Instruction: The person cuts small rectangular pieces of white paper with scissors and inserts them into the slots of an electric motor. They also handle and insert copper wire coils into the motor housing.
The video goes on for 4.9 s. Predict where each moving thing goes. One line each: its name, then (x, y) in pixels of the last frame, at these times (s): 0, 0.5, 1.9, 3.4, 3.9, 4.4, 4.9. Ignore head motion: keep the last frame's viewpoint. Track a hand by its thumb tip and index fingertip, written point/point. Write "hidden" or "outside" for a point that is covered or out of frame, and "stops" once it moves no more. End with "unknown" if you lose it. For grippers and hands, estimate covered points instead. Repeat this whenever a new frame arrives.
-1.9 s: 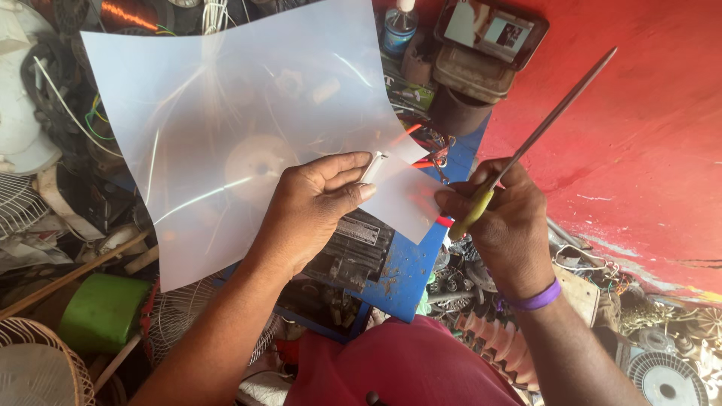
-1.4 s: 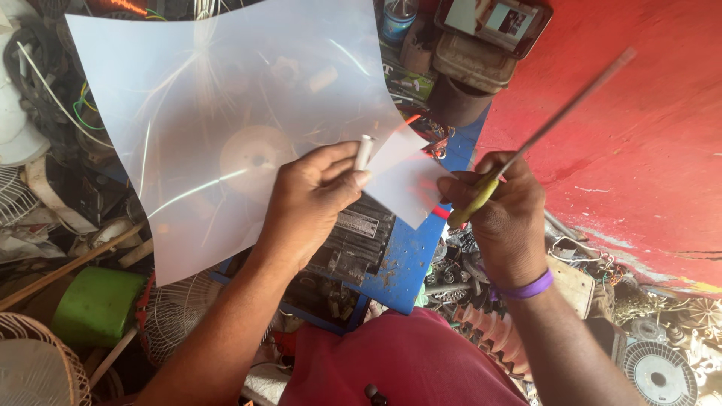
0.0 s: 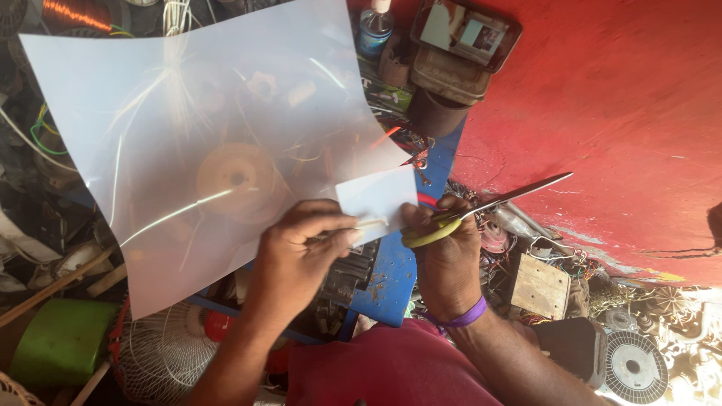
scissors with yellow-green handles: (476, 210) (460, 208) (461, 204) (451, 198) (446, 200) stops
small flat piece of white paper: (378, 201) (372, 203) (389, 187) (379, 189) (366, 194) (363, 195) (371, 191)
folded white paper slot liner: (368, 226) (363, 227) (379, 210) (384, 223) (362, 224) (348, 223) (354, 220)
left hand: (352, 237)/(355, 220) (359, 237)/(355, 224) (359, 204)/(368, 190) (354, 219)/(356, 199) (342, 220)/(329, 201) (346, 221)/(316, 192) (354, 215)/(352, 204)
right hand: (425, 216)/(440, 204) (400, 221)/(418, 207) (404, 218)/(424, 200) (410, 218)/(414, 197) (384, 219)/(403, 203) (372, 222)/(404, 207) (381, 216)/(410, 208)

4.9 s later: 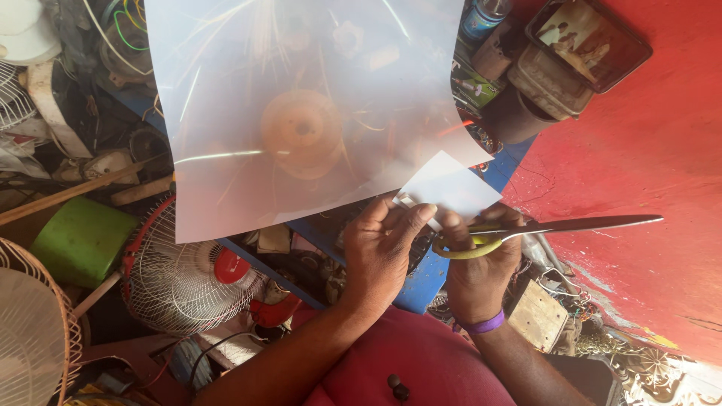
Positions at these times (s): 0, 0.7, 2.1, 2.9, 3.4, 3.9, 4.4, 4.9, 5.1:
scissors with yellow-green handles: (527, 229) (525, 224) (535, 229) (457, 242) (445, 232) (443, 227) (446, 225) (456, 204) (455, 198)
small flat piece of white paper: (449, 189) (452, 186) (457, 186) (428, 145) (443, 144) (444, 139) (446, 138) (452, 131) (450, 127)
folded white paper slot liner: (420, 213) (420, 206) (420, 207) (415, 177) (429, 177) (431, 174) (431, 171) (436, 163) (435, 159)
left hand: (427, 209)/(425, 196) (426, 199)/(428, 195) (431, 204)/(430, 195) (406, 166)/(414, 171) (421, 167)/(427, 171) (425, 162)/(426, 168) (428, 158)/(428, 166) (434, 149)/(433, 161) (433, 145)/(432, 158)
right hand: (448, 218)/(479, 220) (444, 213)/(477, 218) (448, 212)/(496, 207) (420, 291)/(434, 244) (411, 274)/(421, 231) (411, 266)/(421, 227) (413, 259)/(416, 233) (421, 238)/(424, 212) (420, 234)/(423, 211)

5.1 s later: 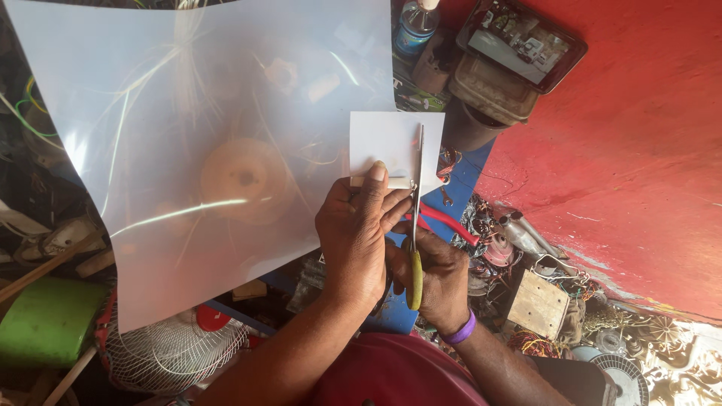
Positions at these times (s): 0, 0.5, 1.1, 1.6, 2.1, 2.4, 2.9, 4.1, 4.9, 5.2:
scissors with yellow-green handles: (417, 210) (415, 191) (413, 174) (415, 164) (420, 153) (480, 140) (489, 155) (482, 210) (471, 213) (474, 209)
small flat piece of white paper: (393, 147) (389, 138) (381, 136) (381, 140) (381, 142) (391, 147) (424, 168) (423, 203) (412, 206) (422, 200)
folded white paper slot liner: (385, 182) (382, 172) (380, 169) (376, 172) (379, 174) (380, 179) (398, 190) (384, 226) (375, 217) (389, 210)
left hand: (376, 171)/(383, 178) (374, 159)/(381, 168) (372, 156)/(381, 163) (370, 161)/(377, 166) (370, 164)/(376, 169) (378, 169)/(381, 174) (409, 184)/(407, 183) (384, 221)/(388, 215) (383, 227)/(377, 215) (396, 216)/(387, 213)
right hand: (389, 254)/(390, 228) (390, 227)/(388, 217) (390, 207)/(387, 206) (393, 200)/(393, 202) (396, 188)/(392, 192) (422, 181)/(434, 149) (422, 207)/(435, 166) (412, 231)/(434, 206) (403, 240)/(427, 205) (413, 235)/(421, 222)

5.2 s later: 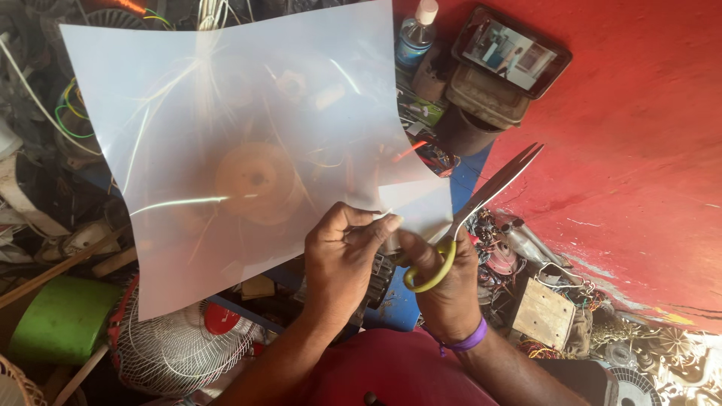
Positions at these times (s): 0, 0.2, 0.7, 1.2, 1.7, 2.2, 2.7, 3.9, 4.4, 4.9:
scissors with yellow-green handles: (465, 215) (462, 216) (453, 208) (449, 204) (446, 202) (445, 204) (462, 246) (400, 263) stops
small flat piece of white paper: (415, 208) (413, 212) (408, 207) (405, 202) (402, 202) (403, 203) (393, 196) (392, 184) stops
folded white paper slot liner: (384, 217) (390, 213) (388, 210) (378, 207) (376, 206) (376, 207) (363, 202) (365, 192) stops
left hand: (391, 222)/(382, 219) (397, 220)/(383, 218) (390, 229)/(396, 230) (383, 220)/(388, 220) (381, 220)/(384, 221) (381, 220)/(383, 219) (364, 212)/(371, 203) (364, 204)/(372, 194) stops
right hand: (408, 241)/(415, 229) (396, 251)/(411, 229) (402, 244)/(420, 207) (395, 238)/(409, 204) (397, 240)/(409, 205) (396, 239)/(409, 211) (429, 275)/(429, 262) (382, 314)/(379, 282) (387, 309)/(381, 285) (387, 307)/(382, 284)

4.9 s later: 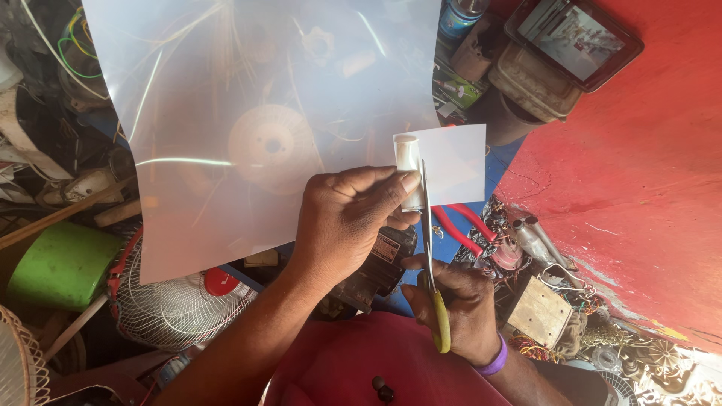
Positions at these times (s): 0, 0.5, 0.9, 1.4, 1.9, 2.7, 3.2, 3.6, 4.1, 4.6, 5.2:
scissors with yellow-green handles: (429, 248) (436, 228) (441, 206) (464, 172) (472, 144) (492, 159) stops
small flat piece of white paper: (442, 167) (453, 161) (443, 152) (430, 150) (439, 154) (533, 285) (564, 331) (551, 342) outside outside outside
folded white paper slot liner: (408, 169) (422, 166) (433, 153) (428, 149) (438, 155) (456, 311) (424, 317) hidden hidden hidden hidden
left hand: (406, 182)/(416, 172) (419, 176)/(426, 167) (432, 160)/(438, 159) (428, 151)/(431, 155) (437, 160)/(442, 163) (449, 332)/(467, 292) (420, 334)/(418, 298) (423, 391)/(412, 373) outside/(501, 404) (472, 400)/(478, 395) outside
right hand: (406, 291)/(404, 266) (408, 273)/(409, 251) (417, 246)/(419, 224) (442, 214)/(439, 196) (476, 173)/(477, 154) (583, 273)/(543, 261) (591, 335)/(565, 309) (567, 356)/(569, 308) outside/(500, 401) (487, 405)/(482, 396) outside

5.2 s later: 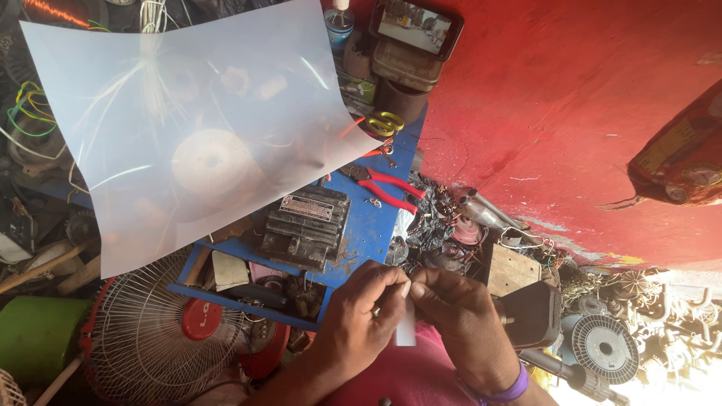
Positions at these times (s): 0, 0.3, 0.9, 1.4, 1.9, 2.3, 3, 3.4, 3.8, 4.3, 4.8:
small flat piece of white paper: (406, 321) (409, 302) (418, 304) (413, 307) (408, 310) (403, 307) (397, 304) (371, 259) (370, 254) (386, 246) hidden
left hand: (401, 290)/(402, 282) (401, 289)/(402, 292) (415, 302)/(414, 290) (420, 303)/(411, 290) (399, 291)/(404, 278) (402, 289)/(405, 288) (379, 280)/(386, 281) (365, 254)/(363, 247) (366, 236)/(373, 236) (379, 249)/(378, 233) (382, 268)/(368, 262)
right hand: (414, 287)/(405, 294) (412, 298)/(407, 300) (425, 299)/(421, 288) (428, 291)/(429, 291) (416, 328)/(413, 302) (417, 299)/(413, 287) (393, 282)/(388, 274) (379, 250)/(373, 255) (380, 239)/(372, 241) (390, 245)/(382, 236) (379, 262)/(376, 264)

